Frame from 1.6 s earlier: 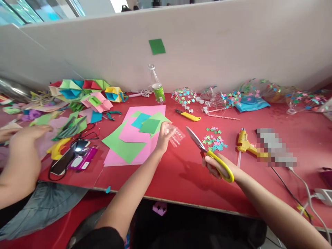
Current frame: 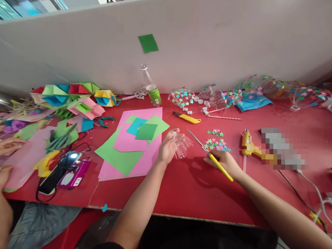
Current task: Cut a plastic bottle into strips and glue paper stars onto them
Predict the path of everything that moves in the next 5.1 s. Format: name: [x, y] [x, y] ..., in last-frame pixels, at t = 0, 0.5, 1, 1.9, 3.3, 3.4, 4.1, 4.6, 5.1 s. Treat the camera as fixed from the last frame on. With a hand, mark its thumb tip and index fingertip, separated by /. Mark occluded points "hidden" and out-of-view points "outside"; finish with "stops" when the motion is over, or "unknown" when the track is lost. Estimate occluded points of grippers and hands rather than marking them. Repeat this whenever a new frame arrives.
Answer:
clear plastic bottle top with white cap: [181, 144] [176, 143] [170, 141] [173, 141] [174, 142] stops
large scissors with yellow and red handles: [208, 153] [208, 157] [204, 166] [202, 165] [200, 166] stops
left hand: [175, 135]/[177, 130] [175, 135]/[172, 134] [165, 133]/[162, 133] [169, 134]/[167, 133] [170, 135]/[170, 135] [170, 135]/[170, 135] [171, 135]/[171, 135] stops
right hand: [203, 159]/[215, 163] [203, 165]/[213, 170] [200, 175]/[214, 179] [198, 172]/[208, 180] [196, 172]/[206, 179] [196, 172]/[206, 178] [196, 174]/[208, 180] [197, 171]/[205, 182] [195, 168]/[204, 180]

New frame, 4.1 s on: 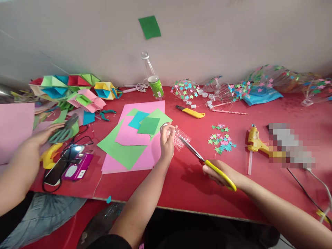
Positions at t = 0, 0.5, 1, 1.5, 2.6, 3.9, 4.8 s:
large scissors with yellow and red handles: [204, 161] [204, 161] [203, 161] [203, 160] [206, 159] [206, 155] [209, 155]
left hand: [174, 130]/[174, 129] [175, 130]/[176, 130] [175, 130]/[176, 129] [178, 131]/[180, 130] [184, 137]/[186, 127] [170, 129]/[172, 125] [174, 128]/[170, 126]
right hand: [200, 169]/[212, 176] [202, 167]/[209, 177] [199, 163]/[208, 176] [199, 164]/[209, 175] [200, 162]/[210, 173] [199, 162]/[211, 167] [205, 162]/[214, 168]

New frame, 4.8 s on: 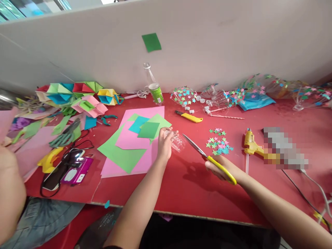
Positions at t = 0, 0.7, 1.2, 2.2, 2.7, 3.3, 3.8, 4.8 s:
large scissors with yellow and red handles: [206, 157] [205, 163] [204, 163] [203, 162] [202, 163] stops
left hand: [173, 131]/[169, 130] [174, 131]/[171, 131] [174, 131]/[172, 131] [173, 132]/[172, 131] [174, 133]/[174, 133] [176, 134]/[176, 135] [174, 133]/[169, 126] [174, 133]/[167, 129]
right hand: [203, 164]/[212, 170] [204, 168]/[212, 179] [202, 167]/[208, 179] [198, 167]/[208, 177] [198, 167]/[207, 179] [198, 165]/[206, 180] [196, 169]/[207, 178] [196, 167]/[205, 180]

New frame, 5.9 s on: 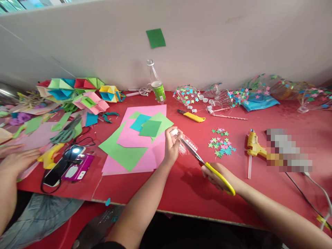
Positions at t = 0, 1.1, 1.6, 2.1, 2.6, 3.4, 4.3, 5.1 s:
clear plastic bottle top with white cap: [184, 142] [186, 142] [186, 142] [179, 139] [190, 145] [195, 148] [205, 142] [207, 140]
large scissors with yellow and red handles: [204, 163] [206, 162] [205, 162] [205, 161] [217, 136] [224, 142] [238, 145] [235, 145]
left hand: [181, 135]/[176, 129] [183, 139]/[180, 130] [184, 138]/[180, 130] [176, 131]/[171, 127] [189, 138]/[182, 127] [192, 140]/[187, 128] [201, 150]/[199, 157] [199, 147]/[202, 145]
right hand: [200, 167]/[208, 178] [201, 165]/[209, 177] [198, 167]/[209, 175] [205, 164]/[211, 179] [202, 148]/[207, 151] [207, 149]/[211, 152] [213, 149]/[218, 152] [210, 151]/[215, 152]

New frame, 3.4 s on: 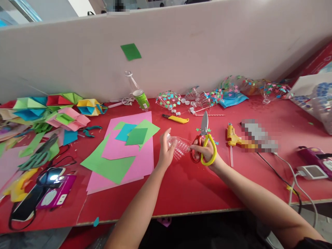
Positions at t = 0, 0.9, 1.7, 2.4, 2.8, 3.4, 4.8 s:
clear plastic bottle top with white cap: [179, 147] [187, 140] [188, 138] [164, 130] [156, 128] [156, 129] [161, 128]
large scissors with yellow and red handles: [204, 137] [214, 137] [212, 138] [193, 147] [188, 154] stops
left hand: [176, 140]/[171, 129] [185, 147]/[184, 155] [183, 145]/[186, 143] [164, 134]/[163, 137] [159, 133]/[154, 132] [162, 135]/[156, 136] [168, 138]/[161, 136]
right hand: [189, 146]/[194, 148] [193, 145]/[200, 146] [192, 147]/[197, 147] [187, 153]/[198, 155] [182, 164]/[197, 163] [183, 162]/[196, 165] [183, 160]/[196, 164]

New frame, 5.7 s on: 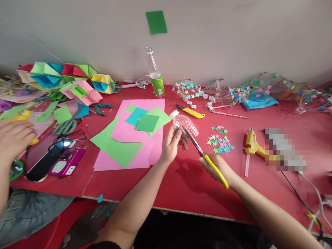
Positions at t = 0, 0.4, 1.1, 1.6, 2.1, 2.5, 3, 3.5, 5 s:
clear plastic bottle top with white cap: [185, 124] [186, 126] [189, 128] [189, 128] [190, 129] [189, 128] [172, 122] [174, 123] [181, 124]
left hand: [182, 130]/[181, 133] [183, 131]/[182, 135] [187, 134]/[187, 137] [189, 134]/[187, 138] [190, 134]/[188, 139] [190, 134]/[187, 138] [177, 127]/[171, 127] [180, 128]/[174, 128] [185, 133]/[179, 132]

